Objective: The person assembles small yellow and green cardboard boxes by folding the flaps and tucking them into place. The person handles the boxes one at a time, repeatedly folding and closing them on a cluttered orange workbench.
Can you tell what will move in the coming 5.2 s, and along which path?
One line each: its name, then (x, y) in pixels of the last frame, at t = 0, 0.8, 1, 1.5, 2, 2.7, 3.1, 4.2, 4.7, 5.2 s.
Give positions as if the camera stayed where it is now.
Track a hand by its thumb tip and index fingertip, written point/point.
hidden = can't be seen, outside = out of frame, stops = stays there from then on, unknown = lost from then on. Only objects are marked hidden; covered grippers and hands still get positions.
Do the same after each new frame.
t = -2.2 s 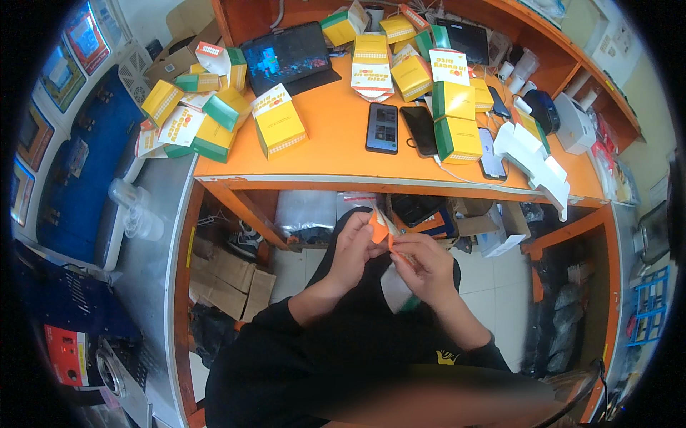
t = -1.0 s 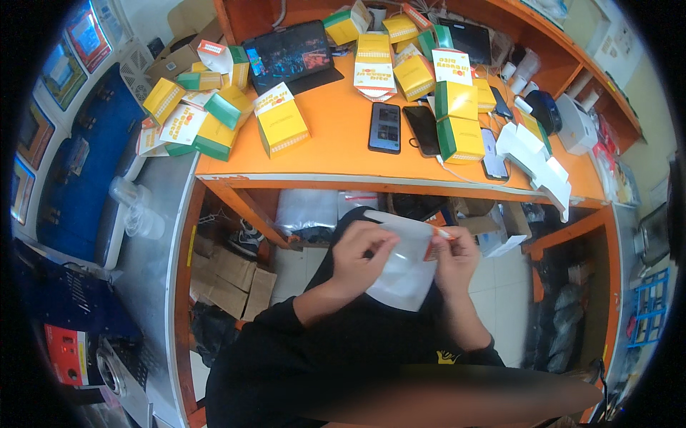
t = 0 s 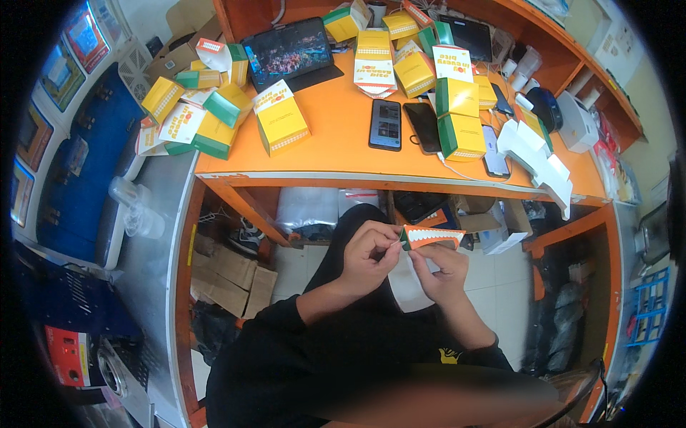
yellow and green cardboard box: (420, 260) (425, 261) (422, 261) (392, 281) (418, 234) (433, 240) (376, 95) (317, 81) stops
yellow and green cardboard box: (537, 162) (537, 162) (537, 162) (537, 162) (537, 162) (537, 162) (537, 162) (532, 155) (537, 158) (446, 206)
left hand: (400, 245)/(393, 245) (405, 254)/(400, 253) (404, 253)/(402, 235) (390, 246)/(394, 239) (362, 241)/(355, 181) (410, 298)/(425, 239) (386, 139)/(381, 104) (362, 188)/(362, 162) (371, 201)/(376, 174) (433, 257)/(422, 194)
right hand: (411, 254)/(414, 251) (414, 251)/(417, 249) (413, 253)/(411, 250) (428, 253)/(415, 237) (484, 238)/(474, 220) (434, 231)/(417, 212) (504, 190)/(527, 172) (529, 164)/(527, 156) (541, 155)/(541, 147) (437, 241)/(426, 214)

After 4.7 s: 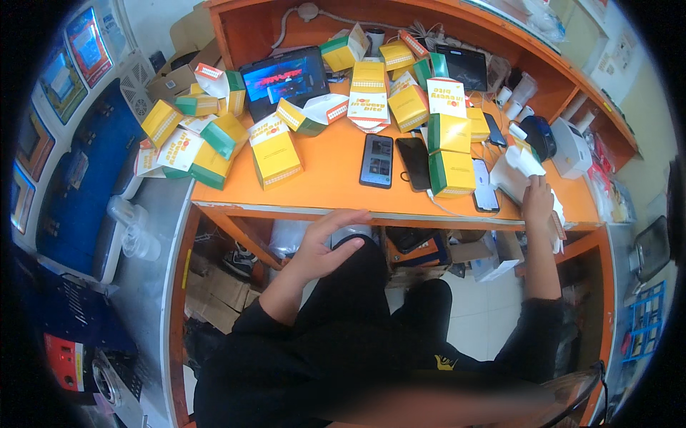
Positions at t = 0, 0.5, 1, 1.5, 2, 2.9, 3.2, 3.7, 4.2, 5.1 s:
yellow and green cardboard box: (527, 190) (427, 257) (421, 263) (420, 268) (404, 264) (389, 260) (384, 274) (381, 264) (427, 257) (435, 275)
left hand: (358, 241)/(363, 215) (417, 296)/(408, 236) (399, 277)/(401, 268) (404, 277)/(399, 273) (389, 287)/(396, 267) (380, 263)/(373, 246) (390, 277)/(392, 274) (390, 278)/(395, 271) (369, 261)/(379, 248) (404, 305)/(404, 280)
right hand: (531, 187)/(532, 179) (418, 285)/(410, 257) (436, 260)/(439, 250) (410, 281)/(410, 277) (393, 294)/(385, 288) (396, 288)/(395, 282) (407, 280)/(409, 274) (402, 286)/(405, 278) (408, 305)/(405, 270) (419, 280)/(417, 273)

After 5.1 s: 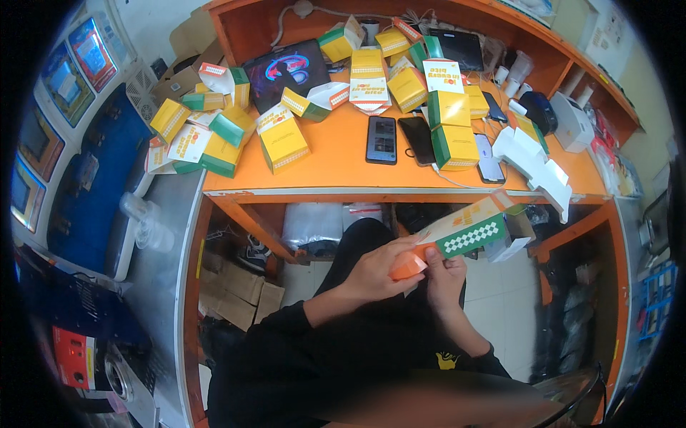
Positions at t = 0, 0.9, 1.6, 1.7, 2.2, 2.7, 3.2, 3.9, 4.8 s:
yellow and green cardboard box: (445, 238) (452, 269) (421, 246) (423, 237) (374, 242) (365, 256) (383, 242) (393, 266) (382, 270)
left hand: (418, 275)/(415, 249) (408, 265)/(411, 259) (390, 236)/(394, 233) (392, 254)/(384, 257) (387, 238)/(390, 232) (396, 262)/(394, 247) (407, 264)/(407, 253) (375, 232)/(384, 234) (395, 256)/(395, 252)
right hand: (430, 249)/(428, 244) (428, 269)/(430, 249) (439, 241)/(441, 240) (455, 235)/(457, 236) (412, 259)/(413, 252) (417, 255)/(419, 247) (411, 259)/(421, 235) (406, 259)/(407, 250) (404, 265)/(404, 257)

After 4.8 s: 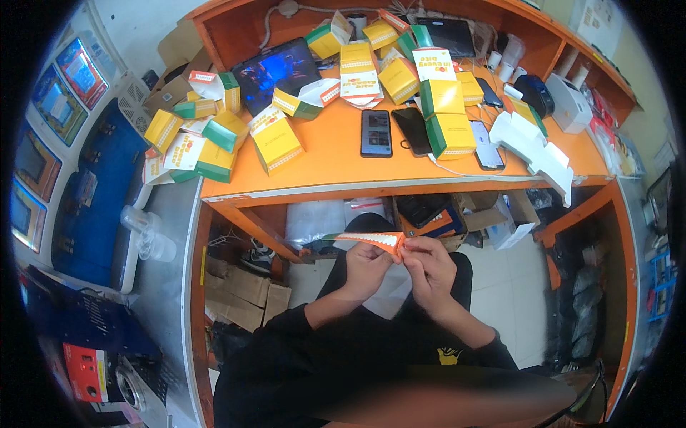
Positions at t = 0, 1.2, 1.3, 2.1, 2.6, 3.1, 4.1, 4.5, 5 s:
yellow and green cardboard box: (383, 265) (411, 251) (414, 260) (406, 263) (395, 275) (412, 232) (286, 129) stops
yellow and green cardboard box: (533, 151) (533, 151) (533, 151) (533, 151) (533, 151) (533, 151) (533, 151) (533, 151) (523, 137)
left hand: (396, 250)/(396, 246) (402, 253)/(398, 253) (401, 249)/(395, 251) (390, 242)/(381, 224) (386, 250)/(386, 232) (398, 288)/(380, 206) (336, 144)/(310, 123) (340, 172)/(333, 154) (326, 329)/(400, 267)
right hand: (404, 259)/(404, 251) (412, 244)/(414, 241) (410, 248)/(410, 242) (410, 258)/(403, 254) (428, 252)/(428, 253) (418, 239)/(450, 205) (382, 371)/(373, 357) (409, 369)/(389, 368) (512, 151)/(510, 143)

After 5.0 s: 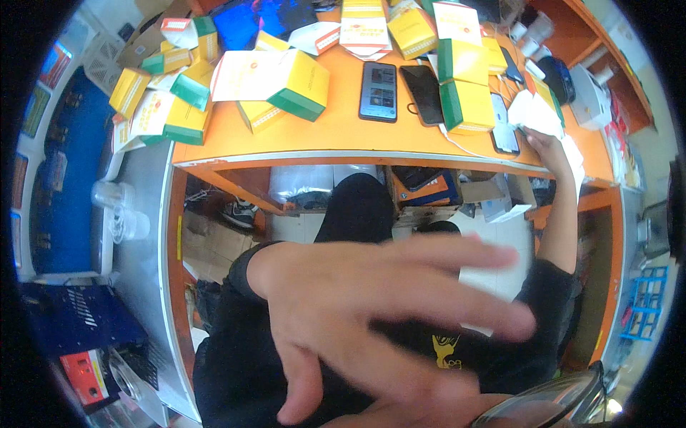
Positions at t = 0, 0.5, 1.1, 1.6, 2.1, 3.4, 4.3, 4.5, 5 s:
yellow and green cardboard box: (544, 126) (542, 127) (553, 134) (423, 202) (437, 221) (449, 217) (409, 217) (395, 225) (463, 200)
left hand: (317, 400)/(422, 404) (253, 364)/(394, 301) (402, 242)/(408, 176) (418, 235)/(436, 205) (413, 235)/(403, 233) (394, 220)/(390, 203) (412, 241)/(414, 227) (407, 243)/(412, 223) (378, 207)/(389, 190)
right hand: (529, 137)/(527, 127) (541, 128)/(540, 124) (531, 144)/(530, 121) (425, 218)/(438, 206) (420, 236)/(422, 233) (474, 223)/(479, 219) (421, 247)/(428, 241) (418, 254)/(417, 243) (455, 250)/(455, 217)

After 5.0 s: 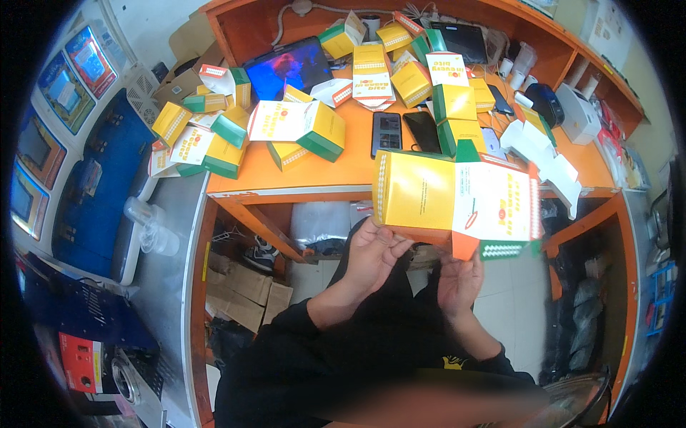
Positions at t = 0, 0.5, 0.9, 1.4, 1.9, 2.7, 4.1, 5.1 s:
yellow and green cardboard box: (456, 203) (474, 230) (458, 278) (461, 234) (446, 246) (377, 252) (407, 277) (402, 267)
left hand: (388, 224)/(398, 210) (423, 263)/(417, 248) (422, 253)/(413, 250) (420, 256)/(426, 240) (398, 237)/(398, 232) (406, 255)/(401, 239) (386, 231)/(394, 231) (421, 266)/(425, 258)
right hand: (459, 258)/(457, 231) (448, 253)/(444, 244) (438, 259)/(437, 246) (431, 259)/(427, 249) (454, 238)/(451, 234) (427, 259)/(431, 254) (415, 264)/(421, 255) (421, 253)/(425, 236)

